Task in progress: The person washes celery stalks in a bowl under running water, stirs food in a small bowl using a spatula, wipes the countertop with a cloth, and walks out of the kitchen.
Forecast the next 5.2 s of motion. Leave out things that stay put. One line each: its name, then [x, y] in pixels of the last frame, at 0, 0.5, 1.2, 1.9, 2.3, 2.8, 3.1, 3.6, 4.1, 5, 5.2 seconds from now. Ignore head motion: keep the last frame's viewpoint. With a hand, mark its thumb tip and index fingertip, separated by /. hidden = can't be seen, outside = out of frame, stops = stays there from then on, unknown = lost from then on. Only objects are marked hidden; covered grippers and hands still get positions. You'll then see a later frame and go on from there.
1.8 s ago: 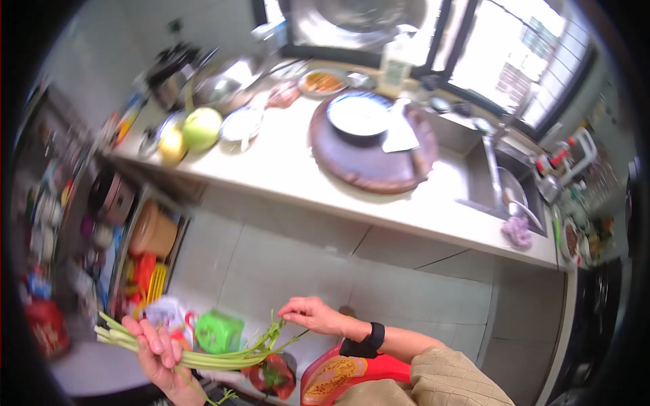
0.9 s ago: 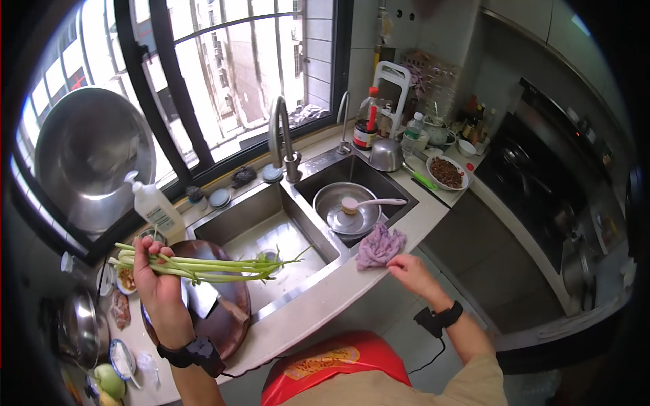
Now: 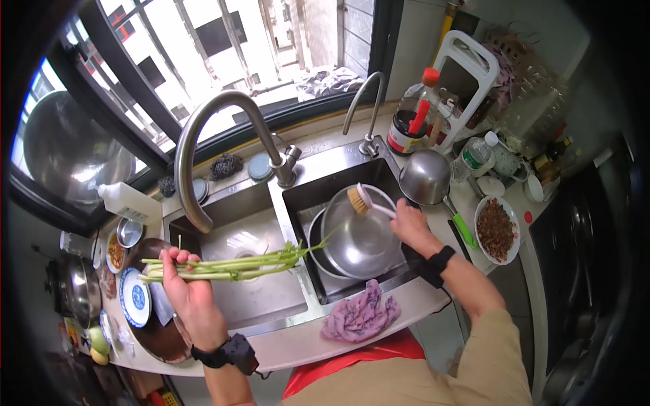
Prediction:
bunch of celery stalks: [229, 268] [336, 238] [357, 261] [342, 227] [239, 266] [236, 296] [244, 297] [231, 285] [244, 274] [263, 264] [249, 264]
steel bowl: [320, 249] [320, 249] [320, 249] [347, 219] [234, 257] [232, 288] [250, 283] [233, 273] [239, 263] [264, 255] [250, 259]
steel colander: [361, 231] [448, 219] [440, 226] [431, 199] [380, 218] [347, 243] stops
pink dish brush: [372, 205] [478, 195] [469, 212] [452, 165] [381, 178] [371, 242] stops
left hand: [160, 250]/[168, 254] [310, 215]/[309, 217] [352, 241]/[336, 245] [314, 238]/[315, 238] [217, 296]/[213, 284] [223, 328]/[220, 317] [238, 319]/[237, 310] [221, 304]/[219, 296] [221, 291]/[221, 286] [207, 300]/[206, 289] [202, 315]/[201, 305]
right hand: [397, 222]/[402, 211] [500, 225]/[505, 212] [493, 232]/[497, 221] [490, 193]/[492, 177] [417, 198]/[421, 182] [337, 244]/[336, 208] [282, 301]/[266, 282] [244, 299]/[241, 276] [288, 143]/[290, 149] [303, 270]/[301, 264] [289, 274]/[288, 269]

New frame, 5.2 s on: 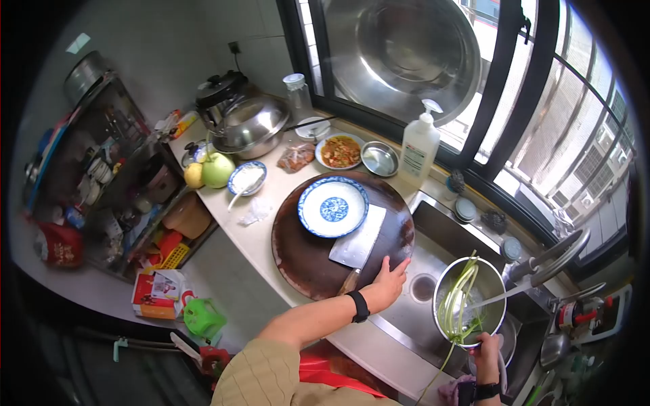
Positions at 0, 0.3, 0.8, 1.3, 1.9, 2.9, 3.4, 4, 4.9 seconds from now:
bunch of celery stalks: [459, 301] [455, 299] [464, 301] [455, 302] [443, 316] [450, 322] [462, 327] [450, 326] [445, 317]
steel bowl: [469, 301] [467, 298] [470, 297] [465, 294] [453, 307] [471, 310] [482, 315] [469, 316] [467, 300]
left hand: [389, 294]/[393, 286] [379, 297]/[378, 295] [453, 321]/[463, 300] [456, 285]/[455, 280] [444, 296]/[446, 296] [465, 286]/[465, 283] [466, 312]/[466, 307] [460, 305]/[460, 298] [455, 313]/[452, 305]
right hand: [479, 336]/[479, 332] [477, 333]/[475, 327] [486, 328]/[488, 316] [484, 322]/[483, 313] [474, 331]/[472, 323] [486, 338]/[494, 322] [502, 340]/[499, 331] [493, 336]/[490, 323] [480, 329]/[496, 308]

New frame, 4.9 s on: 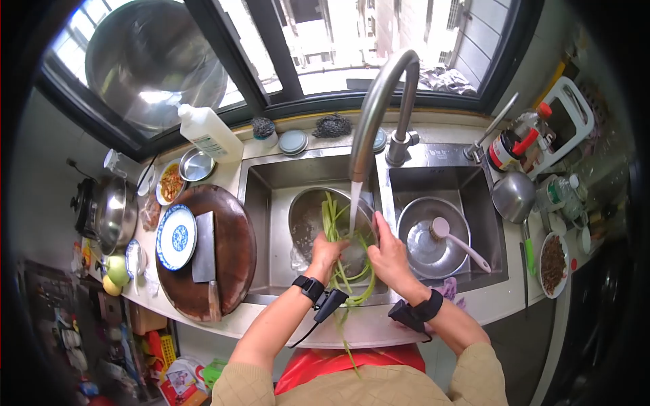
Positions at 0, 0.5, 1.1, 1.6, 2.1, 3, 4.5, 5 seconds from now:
bunch of celery stalks: [340, 254] [341, 242] [316, 232] [303, 248] [318, 253] [295, 264] [262, 103] [302, 236]
steel bowl: [333, 231] [340, 210] [331, 233] [334, 225] [331, 237] [317, 243] [344, 239] [329, 241]
left hand: [347, 244]/[339, 238] [352, 225]/[346, 218] [307, 226]/[312, 204] [326, 250]/[336, 226] [333, 245]/[328, 221] [315, 251]/[310, 247] [262, 124]/[258, 117] [298, 240]/[292, 233]
right hand: [375, 248]/[379, 214] [392, 223]/[394, 188] [373, 250]/[376, 228] [370, 248]/[376, 229] [370, 259]/[372, 237] [360, 254]/[358, 248] [377, 252]/[374, 238] [371, 253]/[368, 236]

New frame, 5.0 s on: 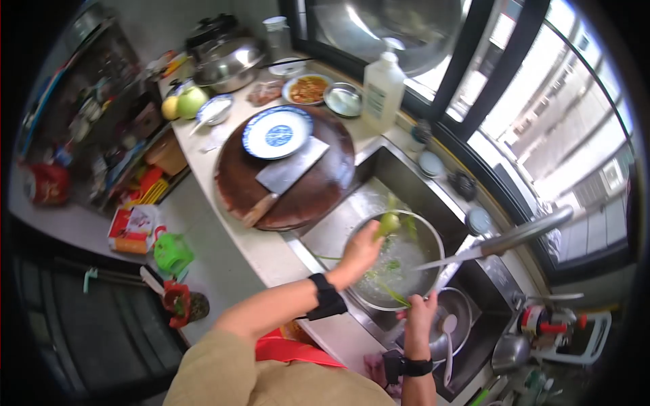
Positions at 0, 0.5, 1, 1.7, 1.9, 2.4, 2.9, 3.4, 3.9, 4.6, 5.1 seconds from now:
bunch of celery stalks: [386, 239] [390, 198] [333, 157] [338, 163] [374, 240] [389, 272] [403, 283] [398, 273] [386, 274] stops
steel bowl: [394, 260] [400, 264] [452, 253] [421, 273] [407, 266] [388, 276] [416, 281] [413, 269] [391, 273] stops
left hand: [381, 239]/[381, 229] [405, 165]/[402, 159] [333, 115]/[331, 114] [324, 128]/[324, 125] [381, 233]/[383, 229] [397, 274]/[393, 244] [414, 262]/[419, 234] [372, 282]/[378, 271] [356, 292]/[361, 275] [355, 288]/[357, 274] [356, 292]/[362, 282]
right hand: [413, 297]/[420, 284] [415, 304]/[423, 289] [474, 288]/[500, 262] [433, 320]/[465, 300] [416, 310]/[428, 293] [411, 316]/[431, 290] [430, 319]/[448, 299] [437, 315]/[440, 299] [423, 287]/[419, 284] [500, 247]/[500, 246] [511, 234]/[506, 228]

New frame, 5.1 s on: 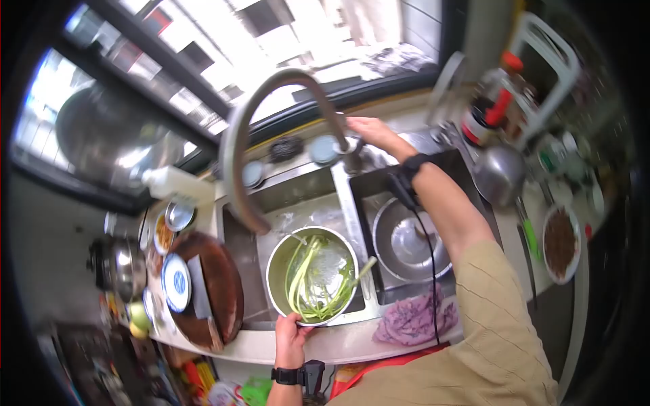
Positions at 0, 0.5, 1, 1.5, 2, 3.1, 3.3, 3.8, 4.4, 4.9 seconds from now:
bunch of celery stalks: [308, 279] [314, 279] [306, 294] [305, 307] [307, 316] [306, 318] [303, 323] [303, 345] [317, 330] [332, 327]
steel bowl: [312, 276] [313, 280] [314, 292] [310, 299] [310, 311] [318, 300] [324, 288] [317, 308] [317, 331] [315, 332]
left hand: [304, 314]/[303, 302] [298, 319]/[298, 318] [295, 335]/[293, 321] [295, 335]/[291, 320] [301, 344]/[293, 330] [333, 336]/[335, 334] [323, 334]/[322, 330] [324, 354]/[325, 351] [326, 343]/[289, 336] [343, 342]/[323, 330]
right hand: [349, 122]/[345, 122] [358, 148]/[360, 143] [339, 119]/[340, 129] [396, 257]/[378, 244] [355, 309]/[361, 286] [353, 307]/[352, 292] [364, 299]/[359, 280] [362, 313]/[352, 298] [362, 330]/[355, 313] [359, 344]/[350, 319]

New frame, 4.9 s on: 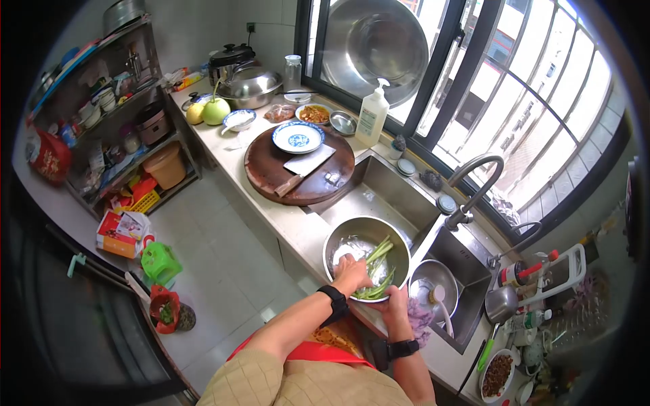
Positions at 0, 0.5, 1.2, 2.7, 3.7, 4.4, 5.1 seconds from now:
bunch of celery stalks: [374, 269] [407, 229] [438, 261] [457, 284] [461, 290] [452, 268] [457, 266]
steel bowl: [367, 259] [394, 222] [439, 254] [464, 277] [469, 286] [455, 264] [458, 264]
purple cloth: [417, 320] [417, 320] [417, 320] [410, 317] [413, 278] [412, 279] [412, 319]
left hand: [368, 284]/[361, 267] [415, 232]/[422, 232] [429, 236]/[429, 218] [409, 334]/[422, 323] [408, 279]/[417, 278] [405, 275]/[416, 274] [455, 286]/[450, 286]
right hand: [387, 290]/[391, 274] [408, 246]/[426, 222] [453, 283]/[459, 278] [469, 304]/[461, 304] [472, 315]/[466, 312] [463, 291]/[463, 286] [461, 293]/[468, 290]

